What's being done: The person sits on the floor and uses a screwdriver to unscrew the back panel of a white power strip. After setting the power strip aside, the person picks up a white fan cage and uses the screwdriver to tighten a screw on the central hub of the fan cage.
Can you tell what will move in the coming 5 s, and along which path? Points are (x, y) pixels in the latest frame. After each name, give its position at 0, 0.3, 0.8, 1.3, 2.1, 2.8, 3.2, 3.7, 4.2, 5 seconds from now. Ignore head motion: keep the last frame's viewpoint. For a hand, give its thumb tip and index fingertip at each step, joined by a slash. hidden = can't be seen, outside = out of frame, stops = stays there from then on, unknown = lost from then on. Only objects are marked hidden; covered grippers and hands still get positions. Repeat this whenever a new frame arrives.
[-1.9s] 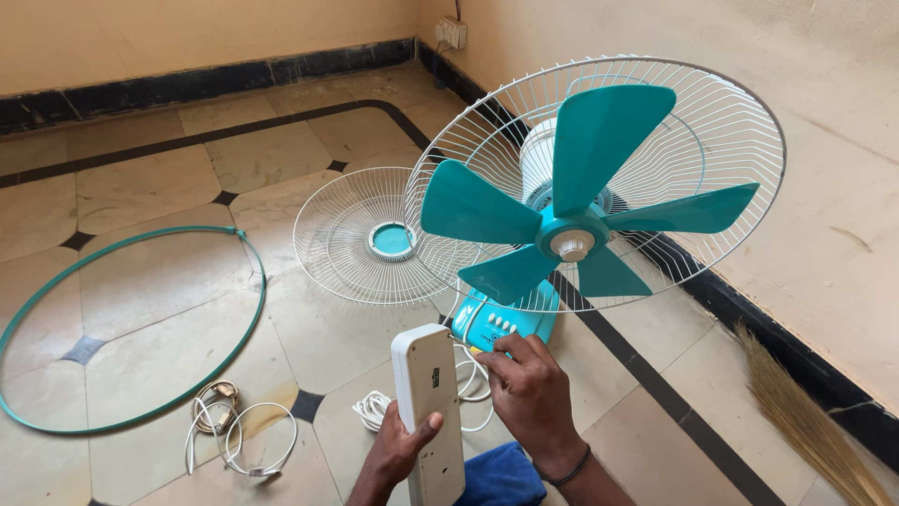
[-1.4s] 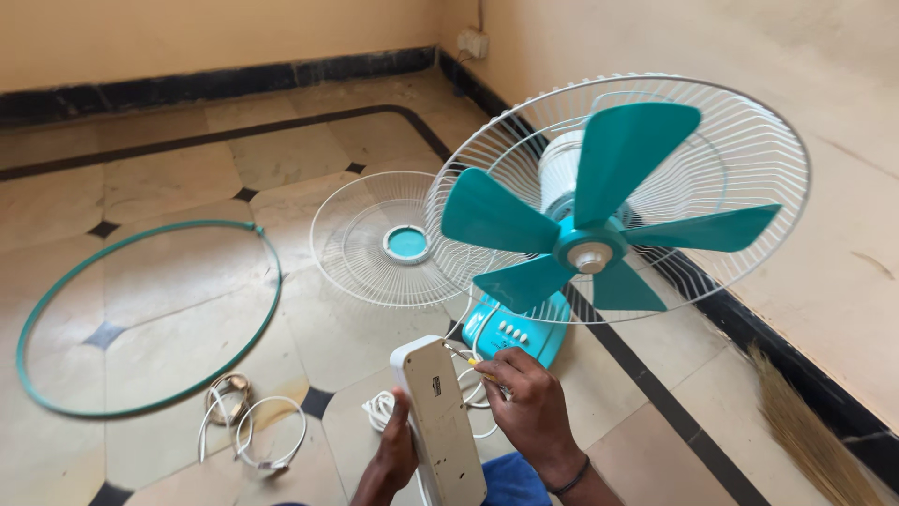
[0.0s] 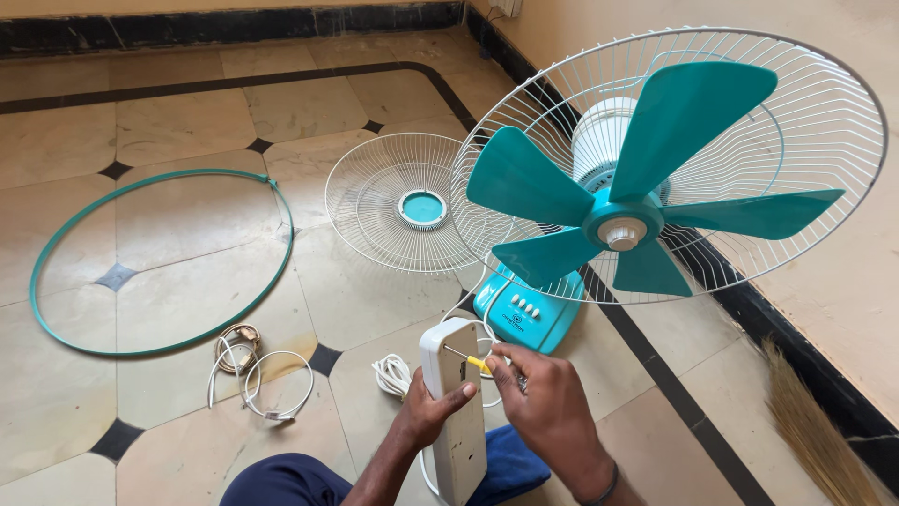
white power strip: (455, 413) (455, 414) (457, 416) (459, 418) (460, 418) (445, 414) (444, 416) (447, 417) (447, 420) (437, 439)
yellow and red screwdriver: (497, 371) (499, 366) (503, 368) (505, 376) (510, 373) (503, 364) (477, 369) (470, 374) (471, 369) (466, 378)
left hand: (472, 389)/(470, 374) (475, 391)/(471, 380) (481, 399)/(475, 384) (480, 402)/(479, 385) (483, 402)/(479, 383) (397, 345)/(454, 341) (399, 344)/(451, 338) (403, 347)/(453, 339) (412, 350)/(456, 344) (415, 357)/(430, 345)
right hand: (491, 361)/(493, 345) (491, 368)/(496, 360) (493, 365)/(504, 364) (485, 380)/(503, 362) (494, 373)/(505, 364) (497, 373)/(489, 344) (473, 383)/(479, 354) (456, 391)/(471, 346) (474, 371)/(482, 346) (478, 395)/(473, 383)

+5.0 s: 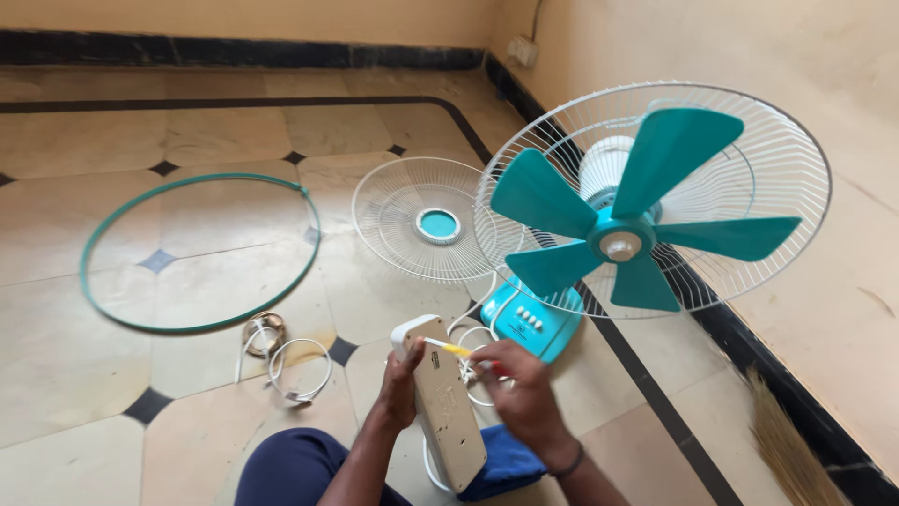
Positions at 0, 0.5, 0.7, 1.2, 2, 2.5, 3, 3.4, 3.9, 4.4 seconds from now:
white power strip: (441, 403) (350, 352) (350, 357) (341, 355) stops
yellow and red screwdriver: (469, 354) (517, 347) (506, 349) (493, 335) (495, 339) (561, 401) (716, 388) (753, 184) (583, 250) (571, 299)
white fan cage with teal hub: (438, 225) (438, 225) (438, 225) (438, 225) (333, 183) (291, 319) (392, 450) (549, 268) (519, 304) (521, 333)
left hand: (421, 340)/(434, 334) (294, 302)/(306, 321) (319, 306)/(312, 319) (367, 273)/(345, 270) (282, 263)/(265, 256) (24, 345)/(77, 333) (26, 420)/(135, 393) (184, 268)/(265, 255) (314, 296)/(345, 292) (353, 310)/(377, 301)
right hand: (478, 370)/(475, 359) (528, 347)/(527, 342) (518, 353)/(516, 348) (508, 340)/(504, 335) (512, 348)/(501, 338) (575, 425)/(571, 402) (724, 418)/(712, 370) (770, 148)/(736, 158) (583, 228)/(574, 240) (572, 284)/(562, 290)

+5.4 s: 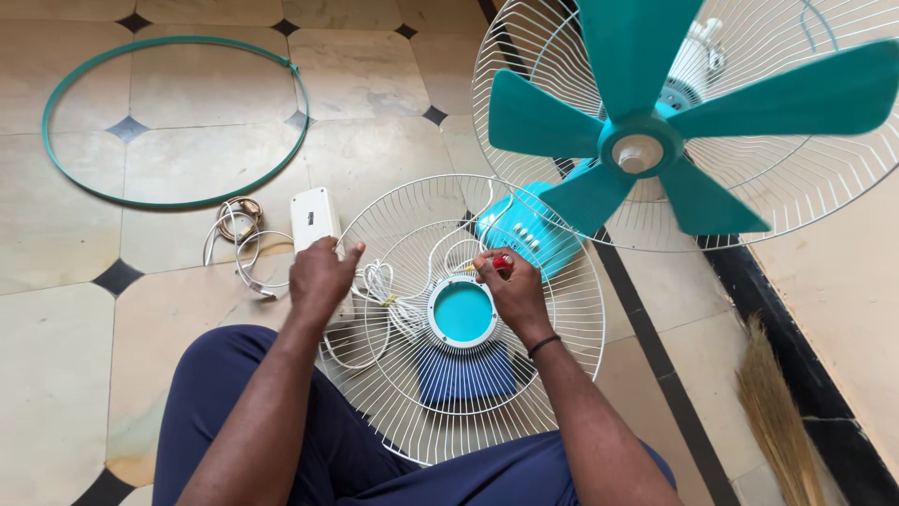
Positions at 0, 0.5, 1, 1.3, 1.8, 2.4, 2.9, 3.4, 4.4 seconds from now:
yellow and red screwdriver: (486, 266) (479, 266) (467, 265) (460, 268) stops
left hand: (364, 248)/(336, 250) (446, 296)/(449, 274) (450, 293)/(452, 276) (451, 290)/(452, 277) (451, 288)/(452, 277) (458, 286)/(465, 279) (457, 284)/(456, 282) (453, 285)/(453, 279) (435, 282)/(449, 275)
right hand: (478, 260)/(481, 263) (473, 264)/(482, 266) (456, 263)/(473, 265) (448, 269)/(467, 267) (449, 272)/(467, 267) (456, 268)/(464, 258) (457, 262)/(456, 248) (445, 271)/(433, 254) (458, 262)/(458, 246)

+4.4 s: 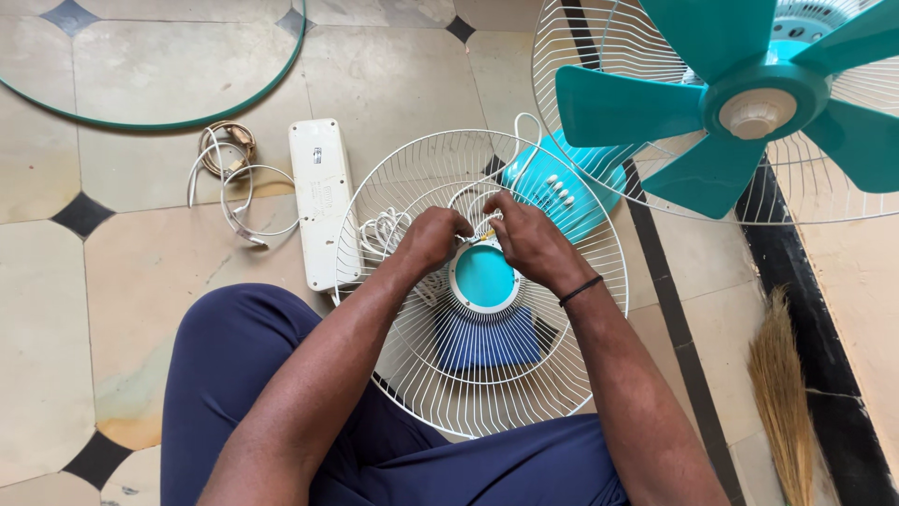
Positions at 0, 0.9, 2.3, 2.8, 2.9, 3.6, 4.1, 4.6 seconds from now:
yellow and red screwdriver: (486, 229) (488, 229) (510, 278) (498, 278) (498, 278) (493, 283) (489, 284) (486, 290)
left hand: (454, 239)/(469, 231) (469, 241)/(477, 238) (463, 251)/(469, 249) (466, 254)/(468, 248) (467, 254)/(470, 247) (466, 254)/(470, 245) (467, 256)/(471, 245) (458, 282)/(459, 284)
right hand: (490, 224)/(491, 205) (485, 203)/(499, 205) (500, 279)/(512, 273) (489, 279)/(502, 271) (488, 278)/(500, 269) (483, 282)/(496, 271) (481, 289)/(491, 276) (481, 287)/(487, 283)

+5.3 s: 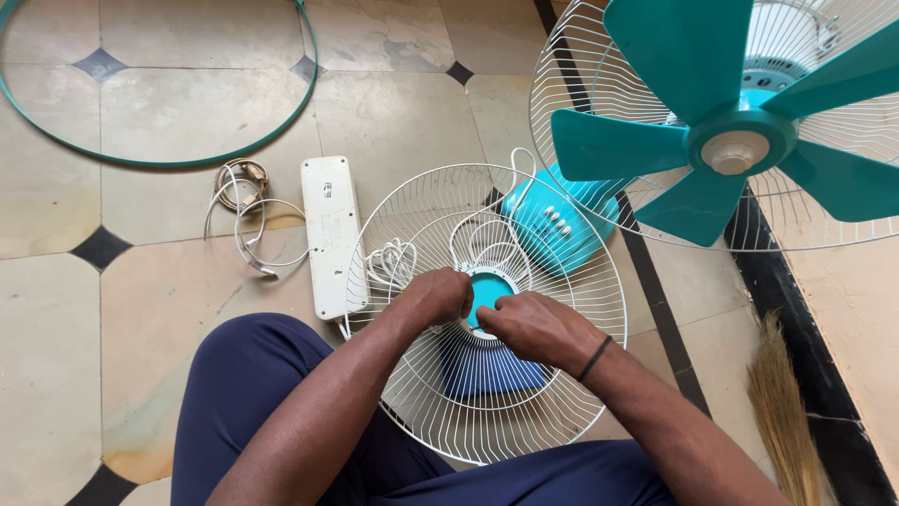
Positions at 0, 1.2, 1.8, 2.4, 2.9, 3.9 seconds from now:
yellow and red screwdriver: (487, 323) (491, 331) (497, 330) (501, 339) (499, 338) (477, 339)
right hand: (495, 323)/(493, 320) (496, 343)/(512, 343) (501, 332)/(502, 335) (492, 342)/(517, 348) (497, 348)/(521, 342) (497, 357)/(513, 356)

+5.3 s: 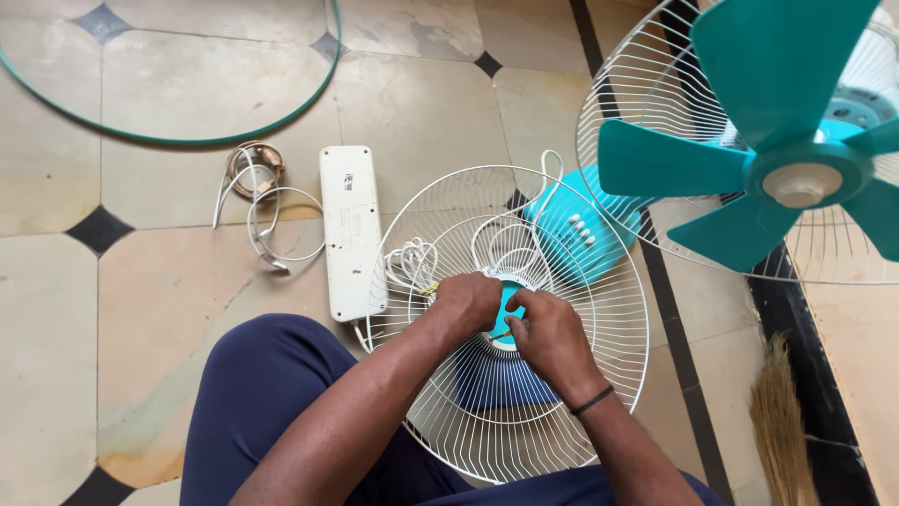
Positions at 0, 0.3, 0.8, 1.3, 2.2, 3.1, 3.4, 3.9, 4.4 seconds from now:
left hand: (485, 322)/(487, 302) (480, 313)/(485, 301) (476, 320)/(481, 306) (476, 320)/(484, 307) (494, 343)/(493, 321) (500, 343)/(503, 328) (497, 345)/(497, 330) (503, 348)/(502, 333) (494, 339)/(492, 328)
right hand: (507, 320)/(514, 308) (523, 332)/(516, 313) (525, 328)/(516, 308) (517, 319)/(517, 301) (497, 302)/(527, 331) (511, 326)/(526, 322) (498, 317)/(521, 335) (515, 335)/(518, 318) (504, 317)/(527, 334)

